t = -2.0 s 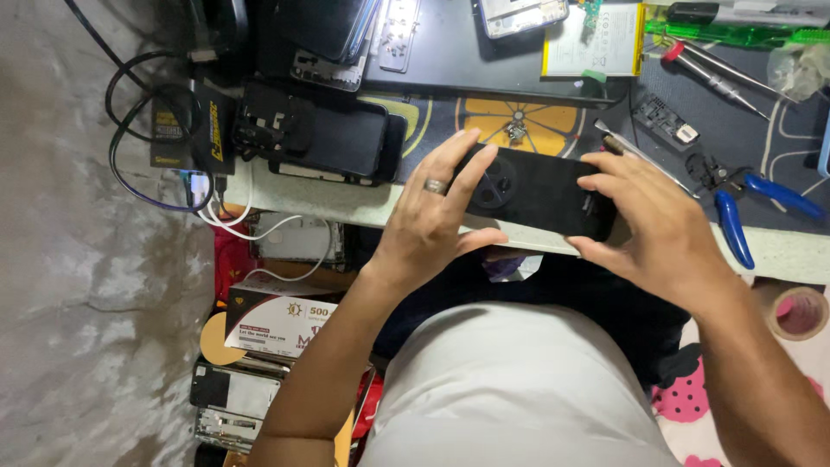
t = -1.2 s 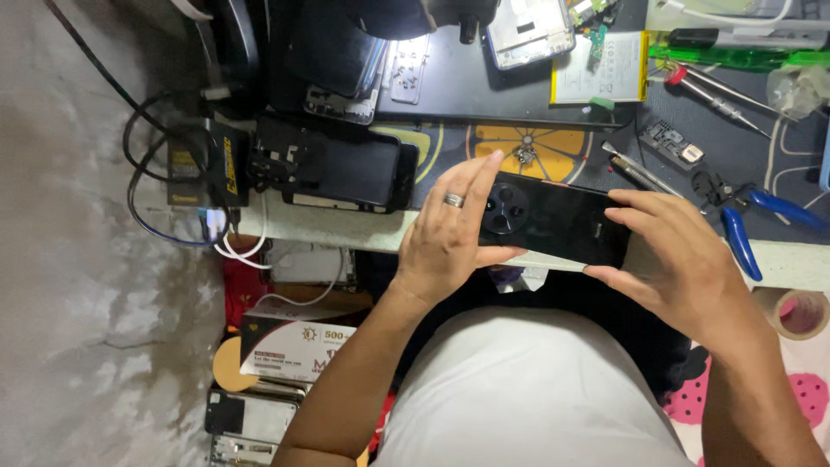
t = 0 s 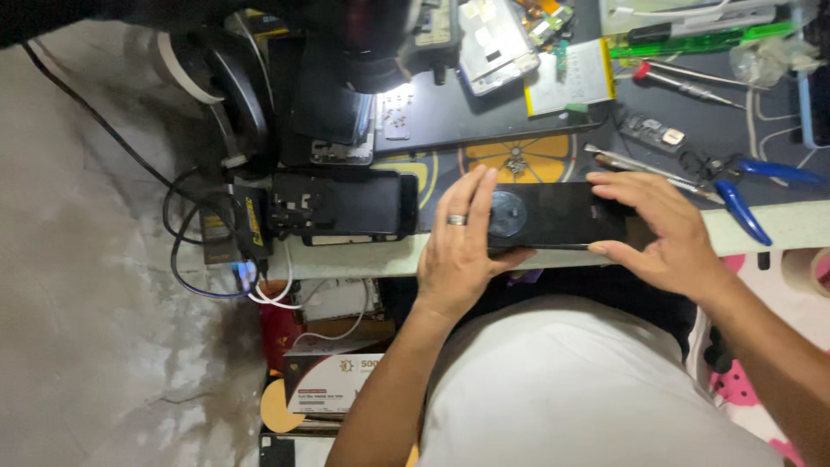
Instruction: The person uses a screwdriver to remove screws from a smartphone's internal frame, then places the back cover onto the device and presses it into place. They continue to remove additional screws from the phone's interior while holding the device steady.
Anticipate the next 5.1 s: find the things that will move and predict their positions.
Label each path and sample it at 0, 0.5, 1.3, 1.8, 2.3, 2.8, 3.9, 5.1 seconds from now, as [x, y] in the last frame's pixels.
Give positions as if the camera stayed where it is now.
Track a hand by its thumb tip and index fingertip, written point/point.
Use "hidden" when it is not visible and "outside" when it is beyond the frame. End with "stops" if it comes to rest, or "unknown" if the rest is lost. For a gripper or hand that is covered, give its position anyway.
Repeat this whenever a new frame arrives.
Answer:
black phone back cover: [555, 214] [551, 206] [594, 135] [491, 49] [490, 58] stops
smartphone body with orange-labelled battery: [555, 221] [540, 226] [534, 228] [526, 232] [527, 225] stops
red-capped precision screwdriver: [687, 87] [687, 87] [687, 87] [687, 87] [687, 87] [687, 87] [648, 101] [653, 168]
left hand: [529, 257]/[489, 173] [524, 250]/[456, 170] [522, 267]/[456, 183] [519, 271]/[449, 186] [519, 266]/[453, 175] stops
right hand: [592, 247]/[602, 188] [602, 232]/[609, 192] [652, 123]/[645, 104] [554, 5]/[550, 25] [689, 164]/[686, 153] [757, 208]/[762, 196] [657, 107]/[666, 86] [621, 181]/[647, 131]

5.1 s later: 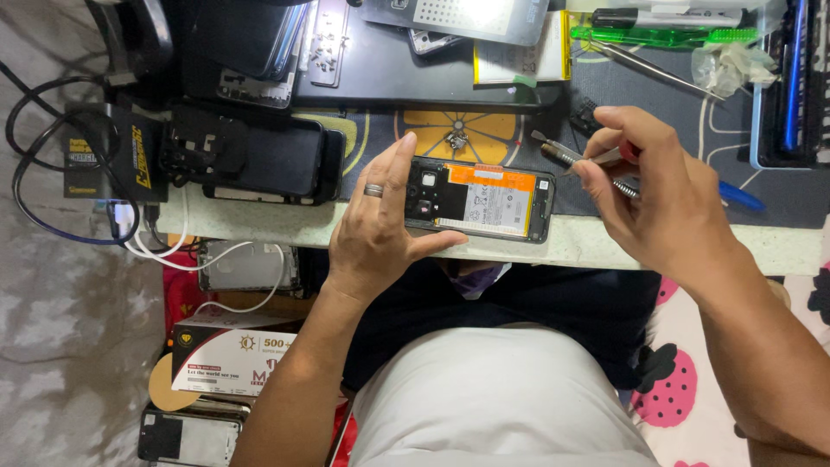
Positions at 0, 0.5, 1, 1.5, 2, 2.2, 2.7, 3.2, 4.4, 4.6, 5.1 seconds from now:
red-capped precision screwdriver: [616, 156] [598, 159] [590, 159] [588, 164] [592, 162] [585, 162] [593, 162] [606, 151] [618, 195] [608, 177] [586, 176]
left hand: [468, 246]/[408, 139] [466, 245]/[408, 136] [464, 238]/[440, 168] [520, 270]/[532, 212] [522, 260]/[537, 212] [523, 258]/[537, 212] [524, 260]/[538, 212] [526, 258]/[538, 212] [517, 223]/[516, 218] stops
right hand: [581, 167]/[612, 110] [567, 172]/[601, 127] [569, 168]/[587, 119] [563, 175]/[577, 121] [563, 173]/[591, 115] [559, 178]/[582, 120] [564, 173]/[590, 115] [564, 171]/[596, 113] [588, 202]/[633, 150] [581, 179]/[624, 133] [550, 183]/[580, 144]

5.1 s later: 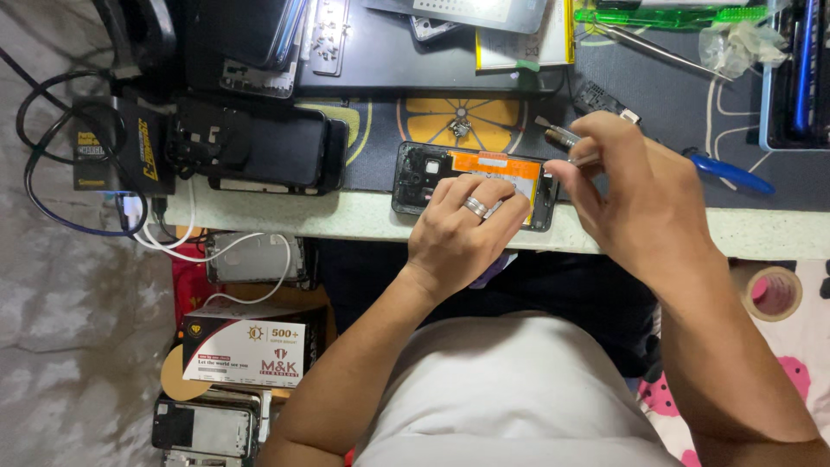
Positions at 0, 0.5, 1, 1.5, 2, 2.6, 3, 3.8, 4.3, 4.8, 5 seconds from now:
red-capped precision screwdriver: [587, 158] [577, 157] [580, 151] [576, 149] [579, 146] [575, 140] [567, 154] [582, 147] [577, 149] [591, 178] [617, 167]
left hand: [523, 212]/[520, 205] [518, 213]/[517, 206] [480, 180]/[477, 181] [457, 127]/[453, 116] [537, 237]/[535, 209] [540, 227]/[536, 200] [540, 226]/[536, 199] [541, 227]/[538, 200] [543, 229]/[537, 200] [513, 196]/[507, 188] [471, 150]/[469, 149]
right hand: [553, 169]/[582, 128] [556, 172]/[580, 139] [551, 163]/[581, 130] [550, 165]/[579, 129] [549, 166]/[569, 128] [549, 164]/[560, 113] [550, 174]/[559, 125] [551, 164]/[568, 113] [555, 161]/[572, 109] [571, 187]/[614, 141] [588, 173]/[639, 135]

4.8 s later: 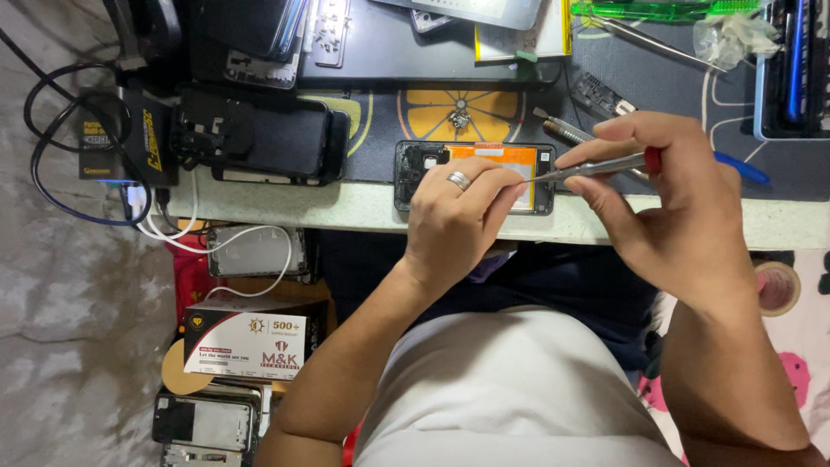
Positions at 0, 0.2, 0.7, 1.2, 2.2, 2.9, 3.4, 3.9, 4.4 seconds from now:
red-capped precision screwdriver: [599, 167] [625, 156] [618, 158] [612, 159] [600, 155] [594, 155] [594, 156] [600, 153] [608, 160]
left hand: [519, 187]/[514, 179] [478, 141]/[476, 140] [512, 178]/[505, 155] [536, 218]/[527, 189] [539, 219]/[530, 190] [538, 217]/[527, 187] [535, 217]/[527, 188] [536, 218]/[528, 189] [530, 192]/[527, 175]
right hand: [578, 177]/[623, 129] [596, 162]/[648, 123] [588, 158]/[632, 116] [580, 158]/[619, 121] [580, 164]/[591, 133] [577, 168]/[593, 132] [573, 165]/[596, 124] [580, 167]/[610, 127] [592, 169]/[623, 132]

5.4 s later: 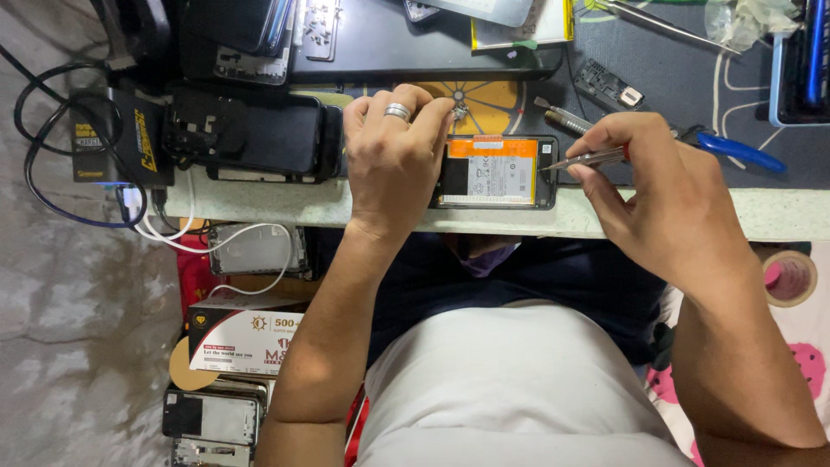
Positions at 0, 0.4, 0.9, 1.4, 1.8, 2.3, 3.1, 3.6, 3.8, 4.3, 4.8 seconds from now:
black phone back cover: [473, 5] [473, 5] [473, 5] [473, 5] [473, 5] [473, 5] [473, 5] [473, 5] [473, 5] [473, 5] [476, 22]
red-capped precision screwdriver: [590, 158] [588, 161] [583, 159] [584, 159] [585, 157] [579, 159] [571, 159] [569, 161] [568, 161] [579, 154] [582, 158]
left hand: [453, 112]/[449, 106] [454, 112]/[450, 105] [467, 120]/[461, 106] [535, 222]/[517, 184] [531, 217]/[515, 183] [532, 217]/[515, 184] [532, 215]/[515, 183] [532, 212]/[515, 181] [532, 214]/[516, 182] [516, 201]/[511, 187] [514, 66]/[495, 13]
right hand: [571, 166]/[599, 132] [567, 166]/[593, 134] [555, 171]/[583, 135] [554, 166]/[586, 131] [554, 166]/[587, 130] [553, 169]/[582, 138] [551, 169]/[564, 135] [547, 168]/[566, 135] [552, 174]/[568, 139] [554, 171]/[578, 136] [555, 170]/[581, 138]

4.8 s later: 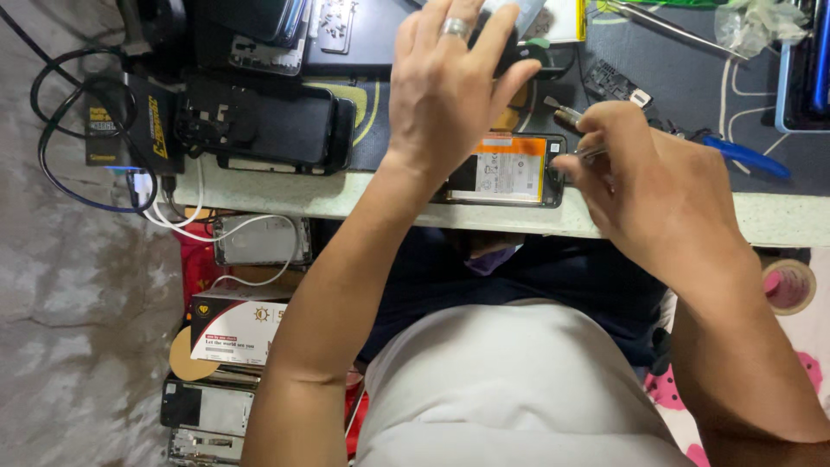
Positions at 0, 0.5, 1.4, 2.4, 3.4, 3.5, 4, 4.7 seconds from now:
black phone back cover: [493, 10] [455, 7] [441, 27] stops
red-capped precision screwdriver: [591, 153] [593, 148] [595, 167] [611, 174] [581, 179] [576, 184] [589, 178] [583, 185]
left hand: [525, 60]/[507, 6] [457, 52]/[472, 3] [523, 197]/[518, 175] [476, 119]/[469, 104] [526, 214]/[517, 198] stops
right hand: [563, 165]/[590, 132] [562, 161]/[591, 126] [575, 183]/[604, 140] [592, 180]/[624, 150] [557, 185]/[579, 166] [564, 190]/[571, 172] [574, 189]/[584, 156] [573, 191]/[586, 160]

